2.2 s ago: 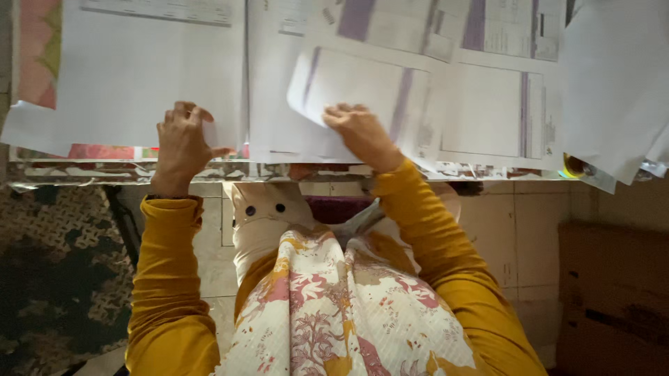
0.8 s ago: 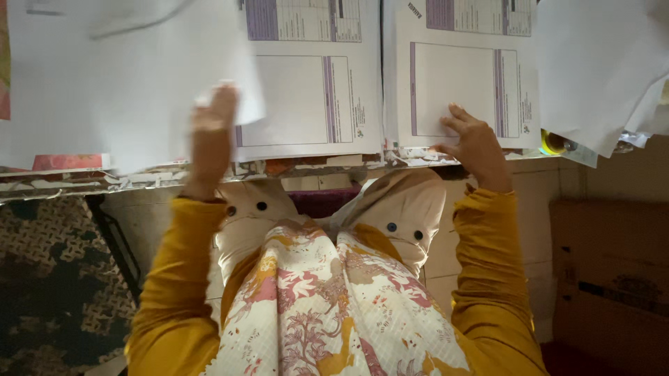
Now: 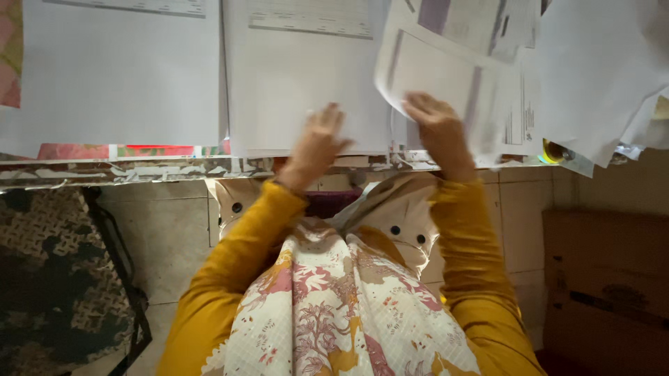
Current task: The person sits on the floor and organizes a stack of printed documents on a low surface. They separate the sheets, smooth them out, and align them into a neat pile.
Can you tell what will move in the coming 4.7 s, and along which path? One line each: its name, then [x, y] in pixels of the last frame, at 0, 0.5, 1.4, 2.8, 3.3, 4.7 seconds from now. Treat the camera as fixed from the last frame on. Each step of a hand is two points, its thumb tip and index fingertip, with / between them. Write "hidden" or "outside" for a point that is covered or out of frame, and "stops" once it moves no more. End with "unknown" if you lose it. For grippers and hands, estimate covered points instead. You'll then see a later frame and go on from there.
purple-printed form: [456, 57] [314, 50] [311, 56] hidden hidden hidden
purple-printed form: hidden [472, 52] [472, 52] [359, 54] [306, 56] hidden
purple-printed form: hidden hidden hidden [475, 54] [475, 54] [440, 63]
white sheet with gray table: [120, 50] [93, 46] [123, 36] [260, 68] hidden hidden
white sheet with gray table: hidden hidden hidden [120, 50] [120, 46] [300, 64]
left hand: [358, 146]/[348, 116] [203, 154]/[185, 125] [183, 147]/[185, 111] [208, 158]/[189, 123] [189, 141]/[194, 111] [336, 151]/[330, 122]
right hand: [419, 120]/[404, 110] [288, 129]/[271, 123] [325, 143]/[331, 120] [329, 116]/[306, 113] [281, 163]/[278, 125] [406, 120]/[385, 109]

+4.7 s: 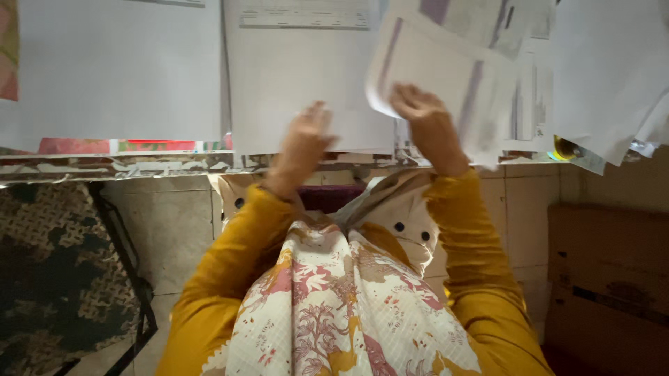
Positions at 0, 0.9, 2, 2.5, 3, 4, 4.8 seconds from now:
purple-printed form: [450, 57] [308, 48] [384, 93] hidden hidden hidden hidden
purple-printed form: hidden [484, 52] [484, 52] [485, 52] [352, 49] [389, 97] hidden
purple-printed form: hidden hidden hidden hidden [488, 55] [488, 55] [347, 56]
white sheet with gray table: [120, 47] [114, 47] [294, 52] [313, 51] [313, 51] hidden hidden
white sheet with gray table: hidden hidden [120, 45] [120, 45] [121, 43] [306, 52] [247, 65]
left hand: [340, 147]/[334, 118] [194, 141]/[189, 115] [333, 123]/[353, 98] [364, 147]/[357, 110] [206, 151]/[189, 125] [342, 130]/[358, 101] [213, 154]/[197, 120]
right hand: [413, 117]/[391, 104] [285, 148]/[273, 125] [450, 160]/[456, 128] [456, 137]/[442, 112] [314, 110]/[291, 106] [444, 158]/[451, 125] [303, 121]/[282, 113]

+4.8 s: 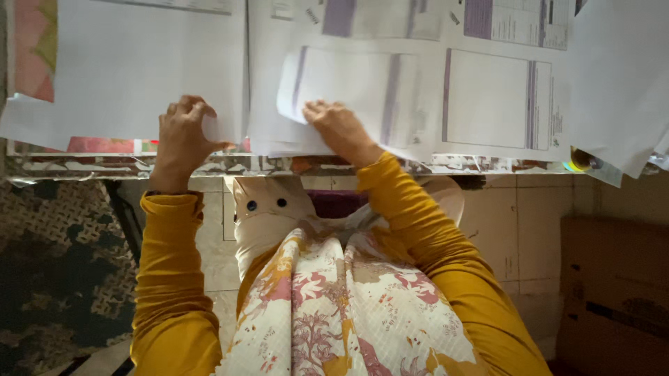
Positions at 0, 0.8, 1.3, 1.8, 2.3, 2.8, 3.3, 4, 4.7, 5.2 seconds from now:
purple-printed form: [364, 61] [381, 69] hidden hidden hidden hidden hidden hidden hidden hidden
purple-printed form: [504, 61] [504, 61] [503, 60] [346, 56] [327, 62] [331, 62] [333, 62] [334, 60] [369, 44] [332, 56]
white sheet with gray table: [148, 50] [268, 63] [327, 59] [327, 59] hidden hidden hidden hidden hidden hidden
white sheet with gray table: hidden [139, 59] [139, 59] [139, 59] [139, 59] [139, 59] [139, 59] [142, 62] [283, 70] [266, 138]
left hand: [230, 154]/[216, 121] [321, 125]/[340, 102] [393, 154]/[386, 117] [257, 113]/[269, 111] [293, 123]/[279, 107] [280, 123]/[276, 119] [240, 122]/[228, 111] [196, 134]/[204, 105] [354, 137]/[363, 108] [363, 160]/[372, 155]
right hand: [319, 124]/[299, 116] [453, 166]/[460, 126] [465, 138]/[452, 123] [304, 128]/[290, 111] [285, 116]/[292, 134] [285, 142]/[291, 133] [300, 140]/[300, 134] [302, 143]/[296, 123] [350, 80]/[339, 53] [306, 126]/[294, 110]

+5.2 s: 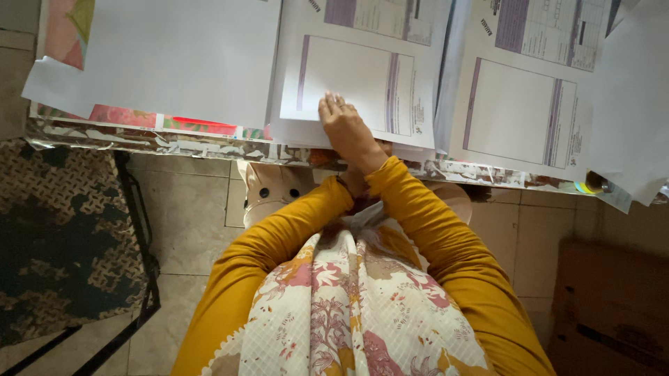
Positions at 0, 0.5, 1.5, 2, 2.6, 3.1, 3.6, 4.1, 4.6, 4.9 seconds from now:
purple-printed form: [526, 73] [526, 73] [526, 73] [529, 85] [530, 82] [477, 72] [371, 51] [364, 57] stops
white sheet with gray table: [180, 44] [180, 44] [190, 29] [195, 33] [357, 60] [351, 63] [285, 85] hidden hidden hidden
white sheet with gray table: hidden hidden hidden hidden [186, 35] [186, 35] [186, 35] [186, 35] [200, 33] [199, 34]
left hand: [381, 159]/[390, 155] [295, 173]/[296, 172] [225, 103]/[232, 98] [221, 94]/[232, 76] [373, 144]/[397, 117] [398, 153]/[396, 118] [327, 198]/[340, 193] [236, 133]/[229, 106] [231, 129]/[227, 111] [224, 129]/[227, 93]
right hand: [328, 120]/[319, 103] [323, 164]/[324, 123] [477, 177]/[491, 148] [481, 169]/[486, 155] [482, 161]/[482, 143] [435, 116]/[413, 109] [333, 113]/[316, 110] [319, 153]/[320, 113] [472, 173]/[486, 141] [474, 171]/[482, 145]

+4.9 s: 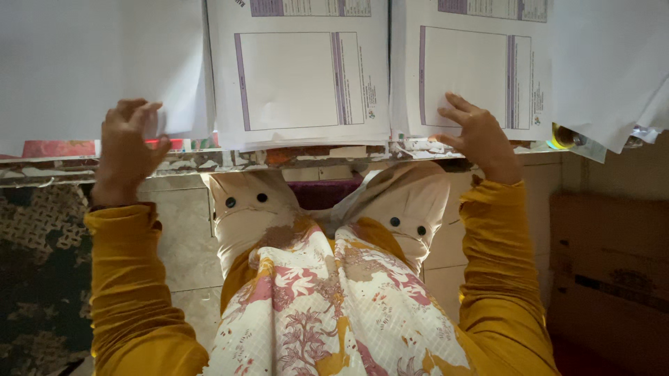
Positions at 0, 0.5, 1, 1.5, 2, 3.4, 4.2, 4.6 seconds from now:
purple-printed form: [479, 44] [479, 44] [479, 44] [479, 44] [479, 44] [479, 44] [475, 27] [479, 39]
white sheet with gray table: [102, 47] [108, 40] [269, 39] [300, 45] [299, 33] stops
red pen: [152, 140] [152, 140] [152, 140] [152, 140] [152, 140] [356, 121] outside [496, 78]
left hand: [166, 143]/[159, 105] [130, 129]/[147, 103] [284, 96]/[297, 67] [341, 124]/[336, 100] [314, 137]/[312, 124] [339, 111]/[342, 124] [342, 83]/[327, 38] [339, 86]/[324, 43]
right hand: [435, 146]/[440, 117] [464, 126]/[464, 127] [428, 147]/[446, 121] [435, 138]/[437, 123] [434, 129]/[442, 114] [349, 141]/[347, 116] outside [504, 83]/[490, 77]

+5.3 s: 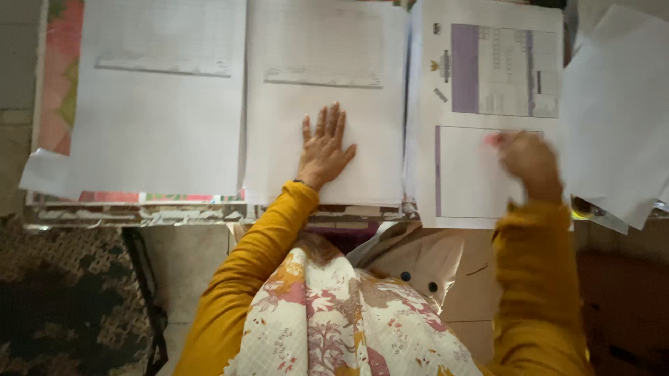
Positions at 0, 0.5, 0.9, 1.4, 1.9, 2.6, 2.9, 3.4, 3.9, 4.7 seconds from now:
purple-printed form: [491, 117] [494, 123] [489, 130] stops
red pen: [495, 140] [506, 157] [376, 217] [315, 248] [216, 206] [166, 181] hidden hidden hidden hidden
left hand: [358, 151]/[346, 113] [360, 149]/[346, 111] [360, 194]/[367, 189] [301, 260]/[300, 258] [183, 230]/[184, 235] [136, 184]/[130, 191] [148, 193]/[131, 190] [189, 186]/[191, 181] [276, 185]/[272, 174] [208, 201]/[193, 185]
right hand: [498, 144]/[489, 140] [511, 167]/[507, 158] [376, 240]/[376, 230] [315, 270]/[314, 263] [322, 269]/[317, 268] [328, 259]/[325, 258] [401, 234]/[402, 231] [450, 244]/[470, 204] [463, 228]/[463, 211] [464, 211]/[469, 224]

